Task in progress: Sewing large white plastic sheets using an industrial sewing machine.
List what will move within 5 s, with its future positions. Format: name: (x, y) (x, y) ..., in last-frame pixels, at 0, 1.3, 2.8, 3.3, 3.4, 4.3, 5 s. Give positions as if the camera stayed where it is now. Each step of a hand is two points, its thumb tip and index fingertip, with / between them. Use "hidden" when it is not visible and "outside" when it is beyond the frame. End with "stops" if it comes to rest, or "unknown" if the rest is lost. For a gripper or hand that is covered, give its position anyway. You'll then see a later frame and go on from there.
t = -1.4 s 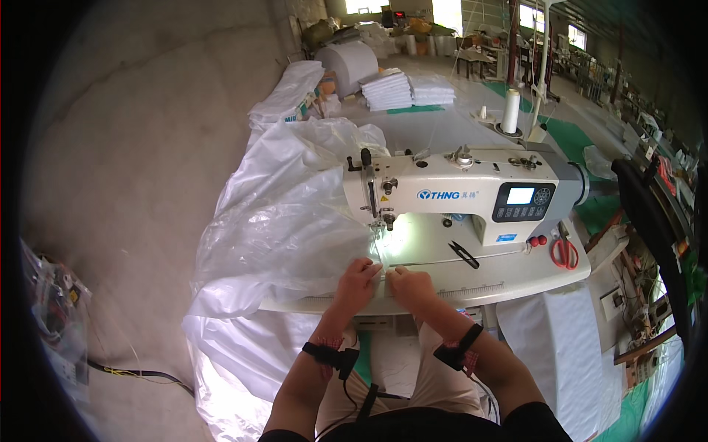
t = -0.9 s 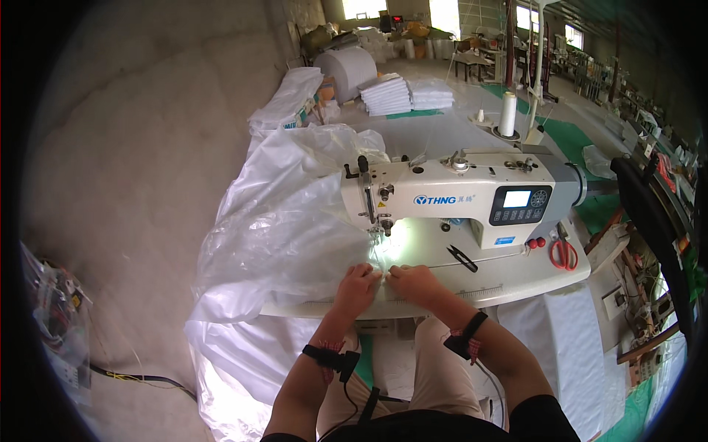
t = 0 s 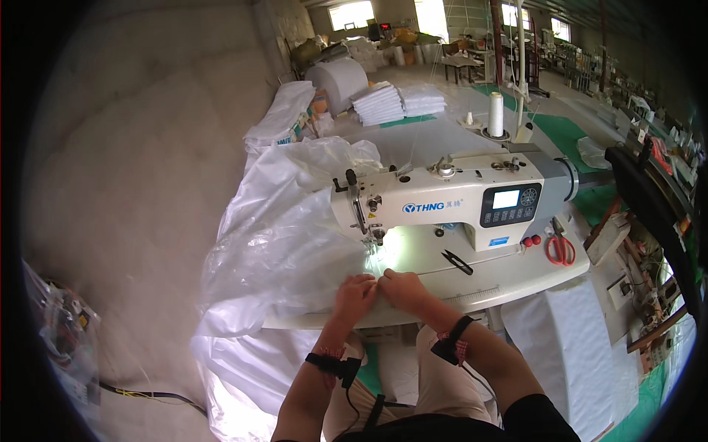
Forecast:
left hand: (373, 289)/(375, 282) (365, 267)/(367, 257) stops
right hand: (383, 289)/(383, 284) (380, 273)/(381, 264) (384, 263)/(381, 258) (452, 251)/(445, 246) (528, 201)/(528, 189) (537, 216)/(538, 199) (381, 264)/(380, 262)

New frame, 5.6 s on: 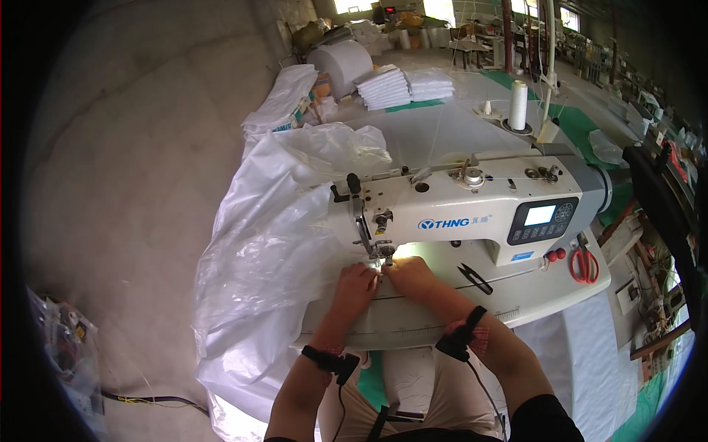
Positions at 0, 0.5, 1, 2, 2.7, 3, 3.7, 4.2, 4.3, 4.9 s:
large translucent white plastic sheet: (268, 254) (268, 254) (267, 256) (262, 264) (250, 260) (254, 313) (296, 326) (277, 343) (284, 348) (279, 355)
left hand: (376, 280)/(375, 272) (375, 277)/(375, 273) (374, 267)/(369, 268) (374, 270)/(362, 267) (270, 300)/(266, 293) (353, 352)/(345, 340) (293, 300)/(276, 284) (213, 314)/(205, 306) (257, 320)/(252, 306) (373, 358)/(366, 358)
right hand: (387, 272)/(388, 270) (388, 270)/(391, 268) (388, 267)/(396, 266) (394, 264)/(394, 268) (366, 347)/(364, 348) (327, 399)/(316, 380) (451, 432)/(441, 411) (367, 383)/(364, 384) (370, 363)/(367, 365) (381, 352)/(381, 357)

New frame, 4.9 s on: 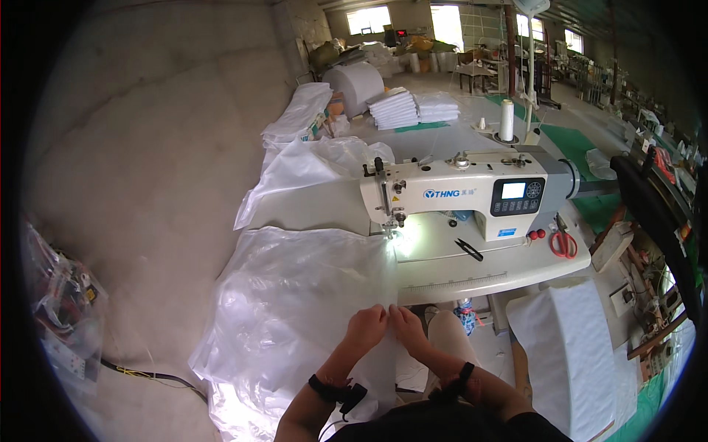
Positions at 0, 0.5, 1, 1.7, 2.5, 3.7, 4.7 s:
large translucent white plastic sheet: (301, 312) (300, 311) (303, 308) (304, 307) (303, 303) (301, 298) (305, 280)
left hand: (384, 315)/(378, 317) (351, 292)/(344, 298) (381, 326)/(375, 328) (386, 302)/(384, 302) (401, 269)/(397, 252) (388, 260)/(382, 248) (328, 262)/(315, 248)
right hand: (392, 310)/(390, 318) (392, 311)/(391, 314) (343, 376)/(335, 370) (388, 318)/(385, 316) (404, 325)/(401, 304) (395, 322)/(396, 301) (397, 269)/(398, 252)

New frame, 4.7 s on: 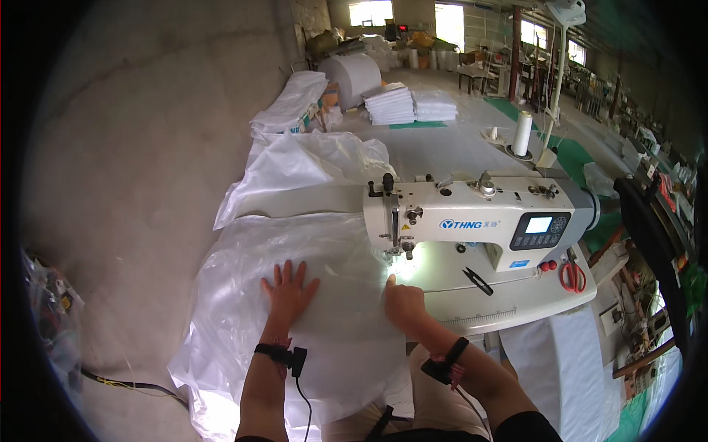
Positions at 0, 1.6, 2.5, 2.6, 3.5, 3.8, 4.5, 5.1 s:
large translucent white plastic sheet: (290, 304) (286, 311) (301, 359) (301, 362) (294, 341) stops
left hand: (316, 284)/(302, 266) (301, 312)/(291, 295) outside outside (300, 437)/(300, 439) outside (366, 413)/(361, 398) (380, 441)/(369, 429)
right hand: (395, 297)/(397, 277) (355, 420)/(348, 404) (354, 419)/(341, 417) (359, 416)/(345, 416) (380, 412)/(373, 416) (381, 402)/(374, 404) (377, 404)/(373, 407) (378, 408)/(376, 408)

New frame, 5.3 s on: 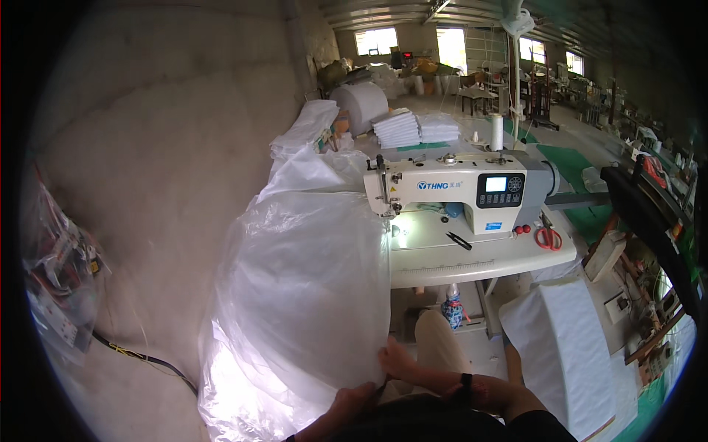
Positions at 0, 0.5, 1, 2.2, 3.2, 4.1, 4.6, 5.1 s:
large translucent white plastic sheet: (310, 287) (307, 277) (308, 263) (306, 256) (304, 241) (305, 244) (305, 238) (309, 233)
left hand: (374, 392)/(369, 388) (384, 371)/(377, 358) (313, 386)/(307, 389) (386, 340)/(380, 342) (379, 290)/(370, 294) (369, 278)/(360, 266) (371, 279)/(369, 266) (363, 274)/(363, 260)
right hand: (380, 348)/(383, 336) (391, 318)/(389, 302) (390, 284)/(391, 268) (389, 290)/(397, 267) (388, 266)/(392, 262) (390, 258)/(392, 258) (392, 249)/(394, 249) (421, 249)/(421, 243)

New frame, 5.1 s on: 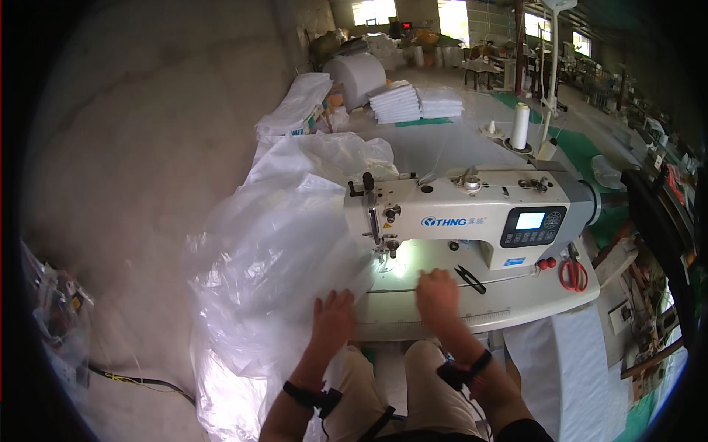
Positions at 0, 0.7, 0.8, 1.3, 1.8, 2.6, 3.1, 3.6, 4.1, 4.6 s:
large translucent white plastic sheet: (282, 265) (261, 255) (260, 257) (254, 261) (225, 291) (249, 335) (262, 320) (258, 316) (248, 330) (244, 349)
black thread snips: (470, 280) (436, 283) (408, 287) (439, 282) (470, 276) stops
left hand: (350, 313)/(350, 296) (329, 270)/(325, 264) (319, 276)/(317, 272) (311, 284)/(311, 286) (287, 325)/(296, 328) outside (298, 441)/(290, 425) (183, 417)/(174, 406) (119, 410)/(112, 401) outside
right hand: (422, 287)/(423, 278) (441, 294)/(445, 290) (414, 296)/(419, 289) (372, 281)/(376, 266) (385, 336)/(393, 299) (290, 276)/(282, 267) (348, 289)/(344, 272) (343, 389)/(337, 389) (321, 363)/(311, 368) (311, 343)/(306, 352)

